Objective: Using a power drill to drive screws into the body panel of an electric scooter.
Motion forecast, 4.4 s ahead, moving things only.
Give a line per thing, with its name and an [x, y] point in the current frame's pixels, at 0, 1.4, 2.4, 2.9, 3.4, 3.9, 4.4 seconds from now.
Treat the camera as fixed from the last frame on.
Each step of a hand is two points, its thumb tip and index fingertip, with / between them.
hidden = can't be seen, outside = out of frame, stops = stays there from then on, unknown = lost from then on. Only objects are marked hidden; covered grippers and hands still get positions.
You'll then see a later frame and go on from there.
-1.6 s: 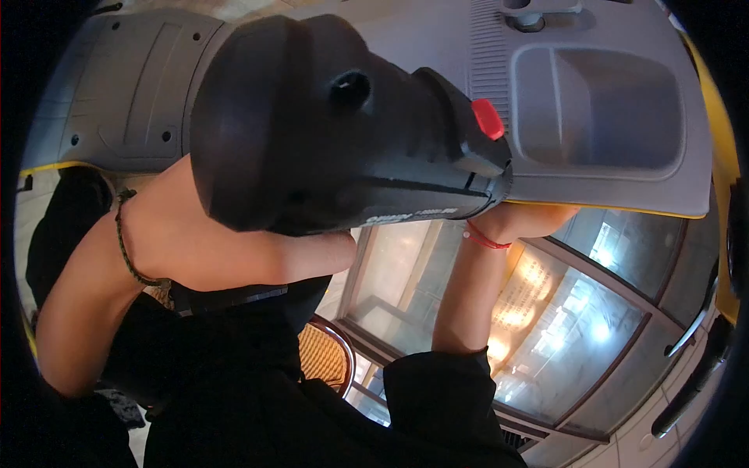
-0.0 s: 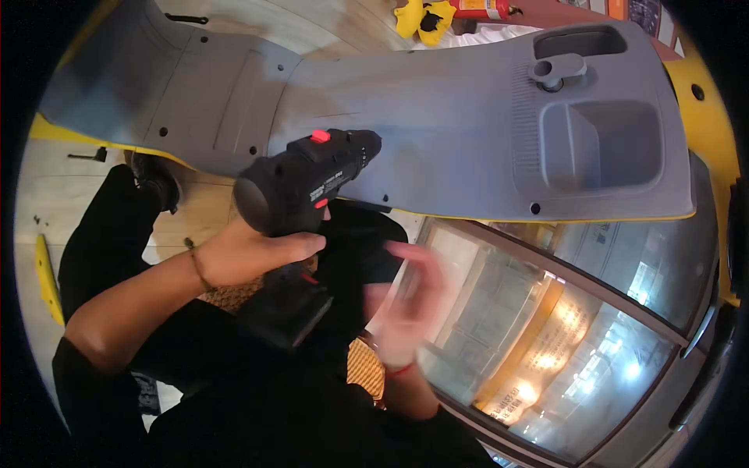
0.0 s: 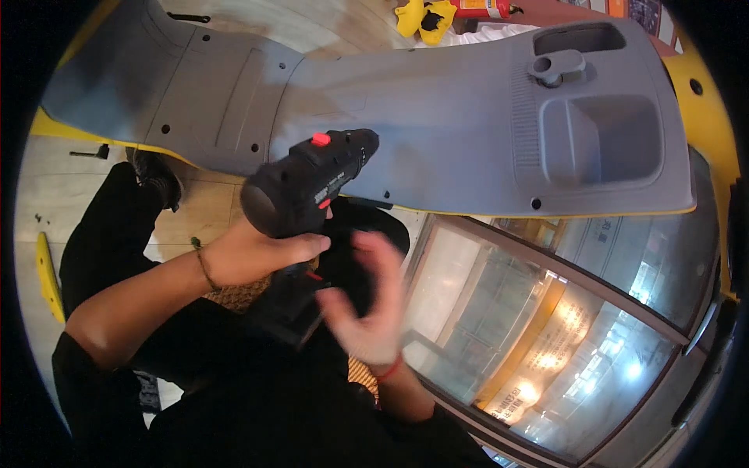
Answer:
black cordless power drill: [304, 187] [389, 332] [379, 325] [367, 325] [363, 316] [358, 322] [319, 287]
left hand: [322, 252]/[328, 216] [338, 233]/[345, 233] [313, 232]/[311, 233] [326, 235]/[328, 238] [326, 231]/[326, 236] [328, 233]/[323, 236] [313, 196]/[317, 209]
right hand: [369, 292]/[423, 239] [370, 357]/[363, 330] [361, 345]/[352, 321] [346, 344]/[346, 345] [340, 341]/[343, 335] [338, 345]/[344, 339] [304, 325]/[315, 295]

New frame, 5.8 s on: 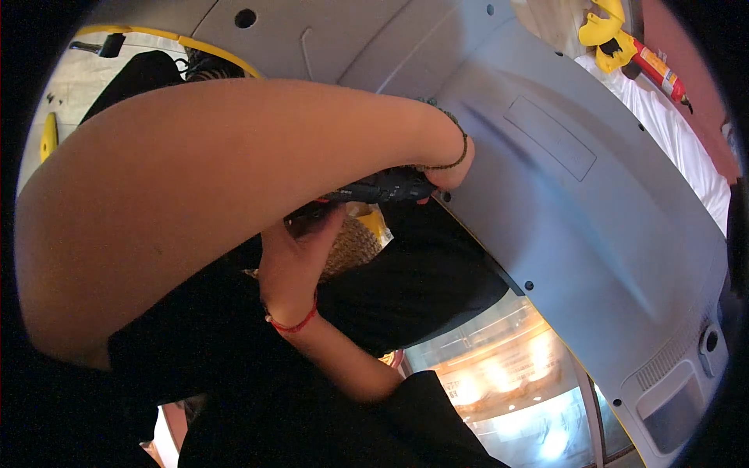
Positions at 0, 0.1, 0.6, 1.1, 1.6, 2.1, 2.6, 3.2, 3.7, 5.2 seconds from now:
black cordless power drill: [357, 193] [358, 193] [376, 197] [356, 189] [359, 193] [347, 188] [359, 168] [365, 167] [366, 172] [378, 177]
small black screw: [445, 197] [445, 196] [444, 197] [444, 198] [444, 198] [449, 200] [455, 220] hidden hidden hidden
left hand: [450, 185]/[432, 181] [452, 184]/[434, 181] [450, 181]/[432, 178] [451, 176]/[433, 173] [449, 171]/[432, 169] [451, 160]/[433, 158] [395, 111]/[390, 127] [353, 209]/[352, 182] [369, 226]/[373, 200] [380, 236]/[378, 231]
right hand: [259, 199]/[310, 182] [259, 200]/[313, 182] [262, 197]/[316, 180] [262, 191]/[306, 180] [276, 192]/[316, 181] [279, 187]/[333, 167] [307, 182]/[342, 166] [317, 183]/[341, 164] [367, 229]/[362, 210] [457, 199]/[474, 180]

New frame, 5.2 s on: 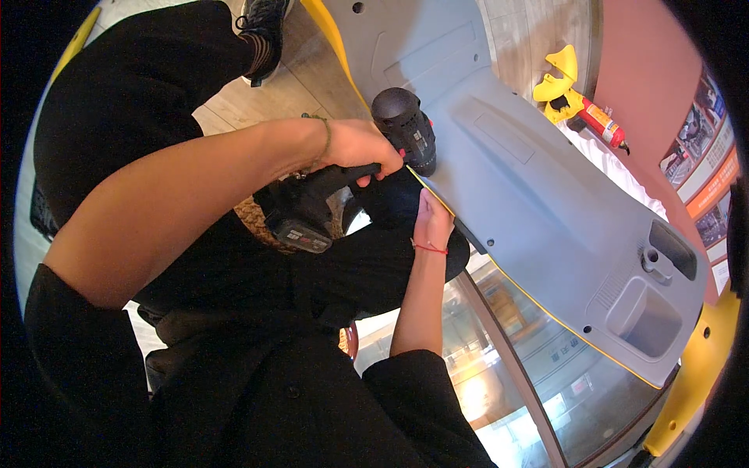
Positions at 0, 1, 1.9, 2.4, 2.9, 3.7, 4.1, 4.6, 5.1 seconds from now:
black cordless power drill: [400, 131] [362, 51] [360, 40] [460, 194] [426, 313] [430, 366] [433, 381] stops
small black screw: hidden hidden hidden hidden hidden [480, 261] [479, 283] stops
left hand: [392, 176]/[388, 176] [395, 93]/[382, 111] [409, 87]/[395, 110] [453, 255]/[439, 251] [401, 319]/[397, 306] [477, 260]/[478, 255] [480, 281]/[480, 279] [480, 288]/[478, 288] [483, 287]/[481, 288]
right hand: [428, 190]/[442, 178] [426, 185]/[440, 175] [419, 192]/[434, 182] [402, 265]/[410, 222] [373, 328]/[391, 300] [384, 369]/[414, 342] [387, 382]/[416, 357] [379, 381]/[402, 365] [382, 383]/[421, 351]

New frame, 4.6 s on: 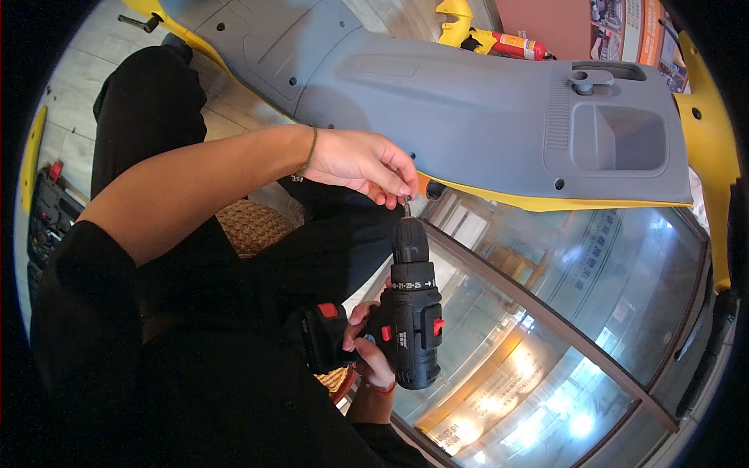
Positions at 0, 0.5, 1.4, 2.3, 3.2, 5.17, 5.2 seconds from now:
black cordless power drill: [410, 325] [410, 326] [362, 278] [310, 168] [323, 129] [326, 103] [327, 103]
small black screw: [405, 198] [408, 194] [408, 167] [405, 158] [411, 150] stops
left hand: [408, 192]/[411, 197] [410, 189]/[413, 194] [406, 161]/[405, 159] [404, 150]/[401, 152] [327, 59]/[328, 56] [304, 145]/[296, 151] [305, 144]/[297, 151]
right hand: [353, 342]/[368, 313] [355, 342]/[385, 292] [309, 275]/[341, 247] [265, 181]/[315, 169] [278, 132]/[315, 133] [403, 216]/[404, 204] [403, 216]/[404, 204]

